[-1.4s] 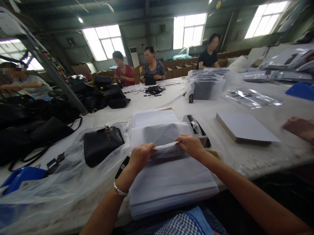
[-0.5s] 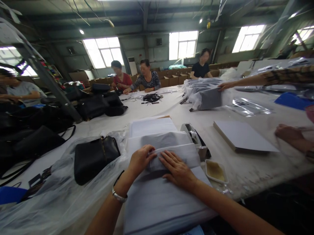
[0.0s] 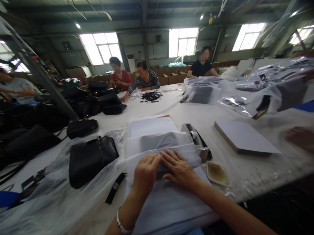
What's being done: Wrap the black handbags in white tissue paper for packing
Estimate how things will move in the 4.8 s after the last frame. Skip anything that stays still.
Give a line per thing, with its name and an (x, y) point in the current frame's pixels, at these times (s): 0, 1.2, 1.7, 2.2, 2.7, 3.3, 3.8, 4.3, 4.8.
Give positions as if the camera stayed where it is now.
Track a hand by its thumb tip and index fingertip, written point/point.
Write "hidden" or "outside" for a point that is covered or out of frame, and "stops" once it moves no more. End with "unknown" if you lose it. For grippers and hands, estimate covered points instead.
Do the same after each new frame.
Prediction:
strip of clear tape: hidden (205, 150) (211, 158) (195, 148) (171, 141) hidden hidden hidden hidden
strip of clear tape: hidden hidden hidden hidden hidden hidden (204, 149) (209, 157) (180, 155)
left hand: (157, 159)/(161, 153) (160, 164)/(159, 153) (160, 164)/(159, 153) (160, 164)/(159, 153) (160, 164)/(159, 153) (160, 164)/(158, 153) (160, 164)/(158, 153) (159, 164)/(158, 153) (145, 156)/(147, 145)
right hand: (162, 178)/(158, 158) (211, 151)/(208, 150) (213, 158)/(213, 159) (197, 152)/(194, 151) (171, 145)/(173, 140) (200, 144)/(200, 146) (209, 148)/(206, 150) (210, 156)/(210, 160) (185, 156)/(183, 156)

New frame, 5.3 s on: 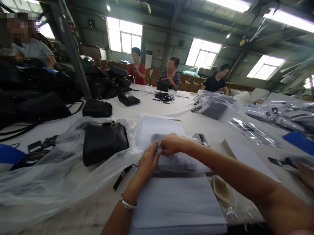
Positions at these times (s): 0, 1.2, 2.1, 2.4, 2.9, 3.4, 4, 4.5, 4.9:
left hand: (157, 154)/(157, 141) (168, 153)/(167, 143) (152, 154)/(159, 148) (150, 156)/(161, 148) (157, 159)/(160, 157) (159, 149)/(161, 155) (159, 155)/(157, 161) (158, 151)/(156, 159) (159, 151)/(156, 159)
right hand: (162, 152)/(165, 151) (183, 165)/(181, 151) (174, 157)/(173, 156) (172, 158)/(171, 157) (171, 154)/(170, 155) (165, 150)/(166, 150) (166, 150)/(167, 149) (173, 154)/(168, 148) (178, 152)/(176, 145)

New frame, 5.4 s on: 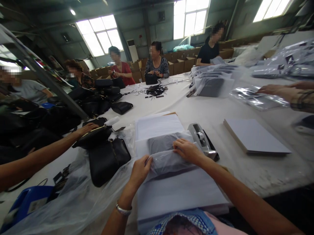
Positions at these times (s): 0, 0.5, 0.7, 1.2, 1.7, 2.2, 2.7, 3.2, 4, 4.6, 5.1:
strip of clear tape: hidden hidden hidden hidden hidden hidden hidden hidden (206, 143) (215, 160) (215, 155)
left hand: (152, 157)/(151, 165) (151, 157)/(152, 162) (150, 155)/(151, 156) (160, 159)/(164, 153) (164, 160)/(168, 153) (165, 160)/(168, 153) (165, 159)/(168, 150) (170, 159)/(171, 148) stops
right hand: (174, 150)/(174, 150) (173, 148)/(174, 148) (172, 148)/(174, 147) (172, 148)/(172, 146) (178, 149)/(177, 145) (179, 148)/(178, 147) (178, 146)/(179, 146) (180, 143)/(179, 143) (209, 145)/(208, 146) (216, 159)/(214, 161) (222, 159)/(215, 157)

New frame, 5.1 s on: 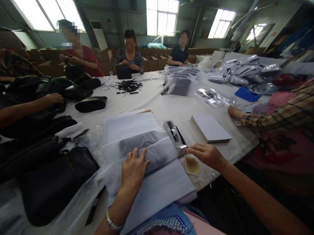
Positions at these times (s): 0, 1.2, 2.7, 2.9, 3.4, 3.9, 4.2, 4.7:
strip of clear tape: (186, 150) (161, 150) (151, 143) (151, 140) hidden hidden hidden hidden
left hand: (147, 160)/(145, 149) (147, 161)/(145, 148) (147, 161)/(145, 148) (147, 160)/(145, 148) (141, 160)/(140, 150) (132, 164)/(135, 155) (127, 161)/(127, 149) (125, 158)/(124, 160)
right hand: (192, 152)/(186, 152) (162, 152)/(164, 152) (153, 148)/(155, 140) (153, 140)/(157, 135) (151, 162)/(146, 151) (155, 160)/(148, 153) (176, 143)/(176, 138) (180, 142)/(180, 143)

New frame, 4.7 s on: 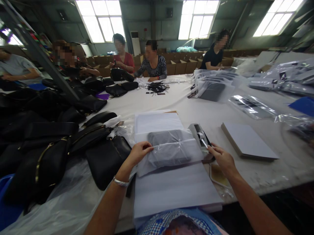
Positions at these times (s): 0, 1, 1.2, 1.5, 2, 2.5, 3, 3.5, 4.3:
black handbag wrapped in white tissue paper: (168, 148) (171, 145) (170, 145) (168, 147) (161, 146) (163, 146) (168, 148) (178, 137) (172, 114)
strip of clear tape: (207, 146) (212, 156) (212, 156) (205, 157) (153, 146) (151, 141) hidden hidden hidden
left hand: (154, 148)/(153, 150) (153, 148)/(152, 151) (153, 148)/(152, 151) (153, 148)/(152, 151) (152, 147)/(152, 150) (152, 147)/(150, 151) (151, 144)/(153, 142) (156, 138)/(155, 129) (149, 123)/(146, 118)
right hand: (208, 147)/(207, 148) (214, 156)/(212, 158) (214, 157)/(213, 159) (212, 160)/(205, 157) (158, 148)/(151, 149) (156, 147)/(151, 132) (173, 164)/(166, 151) (178, 147)/(166, 140) (175, 117)/(170, 111)

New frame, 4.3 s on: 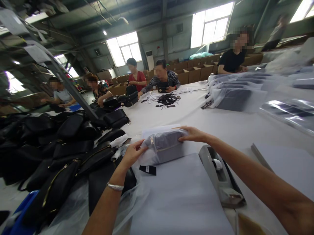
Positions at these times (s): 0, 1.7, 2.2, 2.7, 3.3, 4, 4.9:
black handbag wrapped in white tissue paper: (164, 146) (239, 128) stops
black handbag with gold zipper: (109, 189) (111, 187) (98, 193) (123, 183) (177, 188) (186, 206) (178, 222)
left hand: (148, 148)/(147, 140) (95, 192)/(99, 189) (78, 204)/(92, 197) (94, 199)/(109, 187) (150, 222)/(143, 186) (143, 226)/(143, 193) outside/(129, 217)
right hand: (179, 140)/(174, 131) (182, 206)/(171, 193) (128, 224)/(125, 194) unknown

